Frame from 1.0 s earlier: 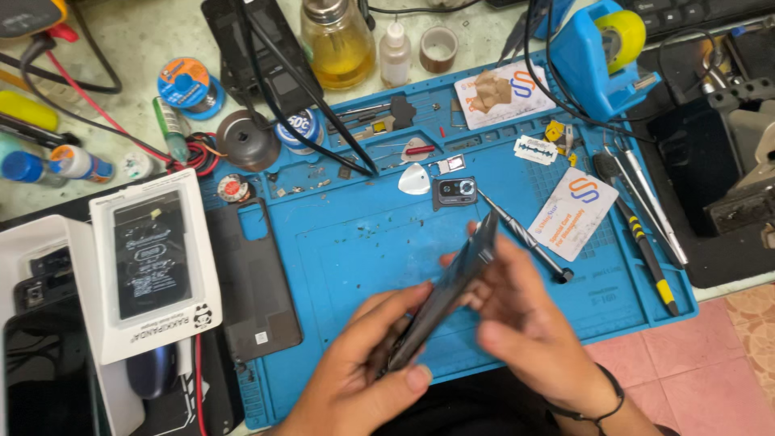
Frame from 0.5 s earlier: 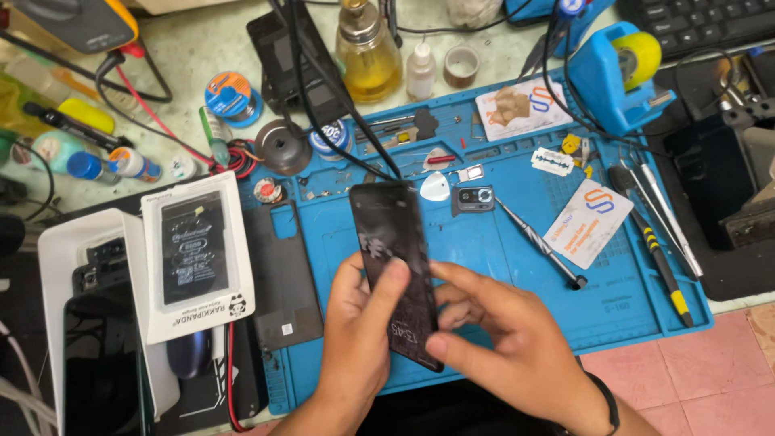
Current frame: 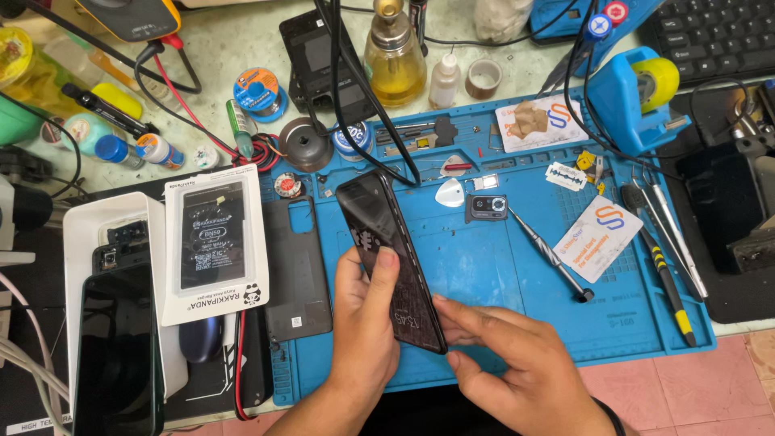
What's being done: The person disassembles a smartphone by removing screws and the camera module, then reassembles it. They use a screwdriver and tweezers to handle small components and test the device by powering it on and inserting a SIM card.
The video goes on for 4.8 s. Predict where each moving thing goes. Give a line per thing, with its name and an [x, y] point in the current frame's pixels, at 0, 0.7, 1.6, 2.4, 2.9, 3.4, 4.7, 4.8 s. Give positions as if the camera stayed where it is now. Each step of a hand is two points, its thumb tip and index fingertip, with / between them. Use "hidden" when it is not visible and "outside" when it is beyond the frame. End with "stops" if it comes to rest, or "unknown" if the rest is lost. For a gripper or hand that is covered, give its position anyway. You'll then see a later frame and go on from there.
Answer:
black smartphone: [390, 260] [439, 278] [452, 307] [466, 335] [458, 327] [457, 326] [433, 336] [427, 328]
thin silvery pry pick: [449, 194] [449, 194] [449, 194] [449, 194] [449, 194] [449, 194] [461, 217] [482, 243]
left hand: [382, 258]/[387, 249] [474, 316]/[442, 244] [469, 346]/[443, 252] [491, 374]/[468, 290] [484, 358]/[468, 295] [481, 359]/[468, 287] [459, 376]/[416, 318] [462, 360]/[412, 317]
right hand: [456, 363]/[443, 299] [475, 323]/[479, 298] [524, 338]/[527, 308] [530, 392]/[518, 347] [532, 379]/[499, 345] [531, 374]/[501, 335] [471, 229]/[475, 210] [495, 263]/[489, 247]

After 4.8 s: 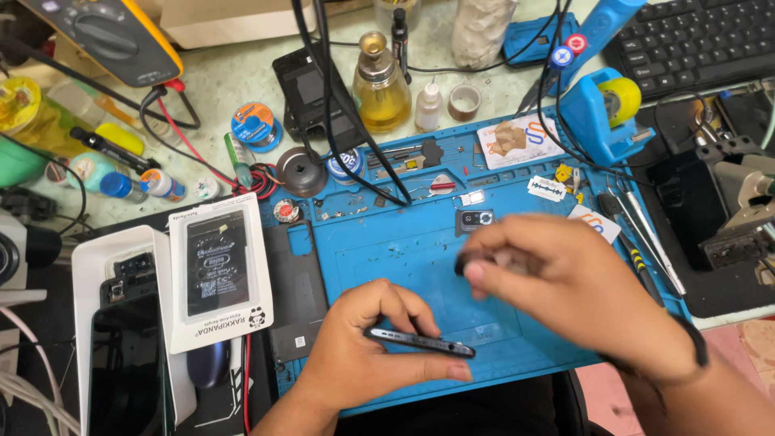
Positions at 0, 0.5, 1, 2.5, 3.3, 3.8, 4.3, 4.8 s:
black smartphone: [420, 343] [418, 325] [425, 333] [434, 349] [443, 342] [436, 346] [437, 339] [442, 343]
thin silvery pry pick: [467, 260] [500, 323] [504, 337] [490, 352] [503, 337] [481, 349] [457, 362] [463, 369]
left hand: [455, 373]/[406, 333] [451, 352]/[448, 315] [459, 360]/[460, 324] [466, 369]/[472, 331] [471, 367]/[465, 332] [471, 372]/[459, 334] [464, 360]/[459, 326] [471, 367]/[466, 335]
right hand: [481, 278]/[475, 263] [502, 340]/[509, 319] [500, 339]/[512, 323] [498, 356]/[495, 349] [513, 359]/[515, 329] [500, 358]/[485, 329] [474, 345]/[462, 344] [476, 345]/[464, 348]

